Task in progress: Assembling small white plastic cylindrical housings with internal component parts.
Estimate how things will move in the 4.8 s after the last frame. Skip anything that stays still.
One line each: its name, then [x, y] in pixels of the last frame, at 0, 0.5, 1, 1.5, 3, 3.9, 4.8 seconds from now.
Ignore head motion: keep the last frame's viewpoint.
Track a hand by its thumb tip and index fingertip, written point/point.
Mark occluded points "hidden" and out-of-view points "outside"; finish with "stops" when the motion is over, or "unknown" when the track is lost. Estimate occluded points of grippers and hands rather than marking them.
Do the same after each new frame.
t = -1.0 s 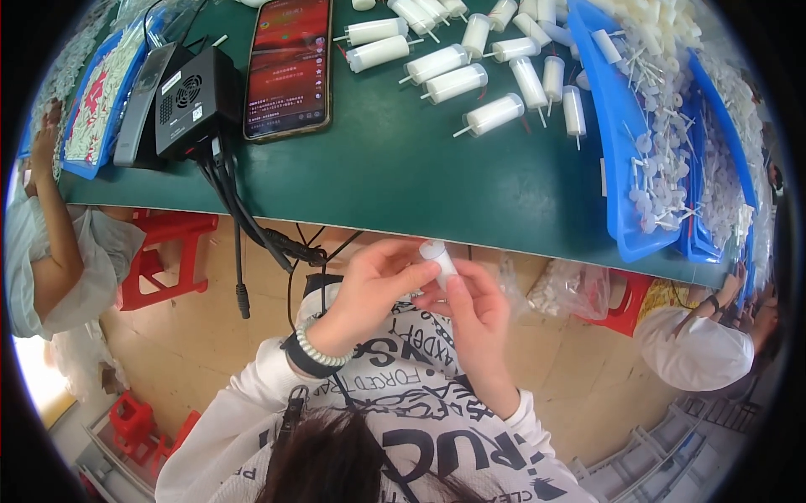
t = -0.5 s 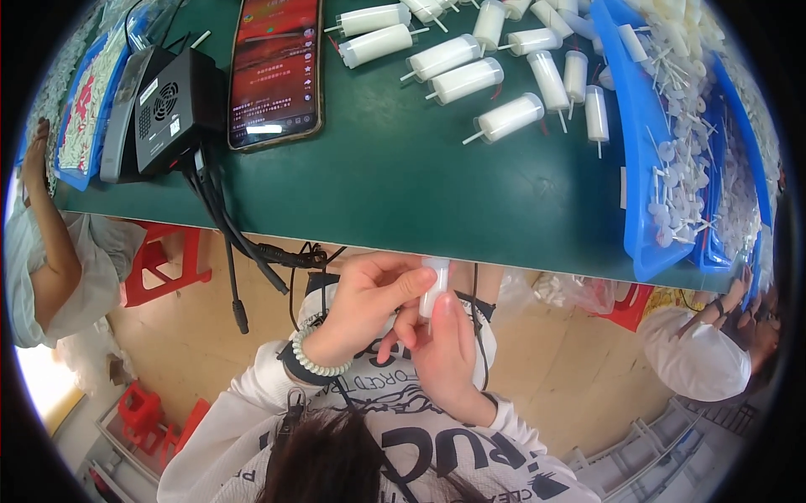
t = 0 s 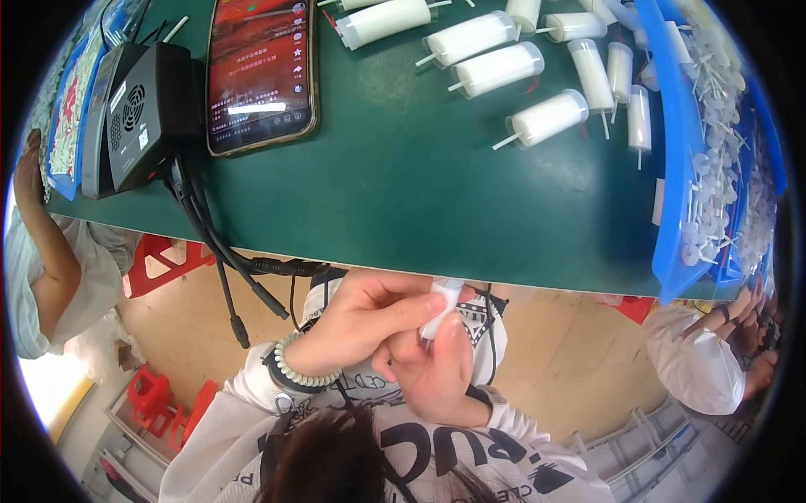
left hand: [440, 293]/[464, 288] [440, 300]/[447, 315] [439, 295]/[440, 312] [435, 296]/[437, 290] [433, 293]/[450, 284] [439, 283]/[454, 296] [440, 307]/[435, 293]
right hand: [460, 313]/[404, 323] [473, 308]/[408, 351] [476, 292]/[406, 324] [433, 313]/[396, 306] [462, 311]/[404, 318] [478, 281]/[420, 309] [449, 321]/[404, 298]

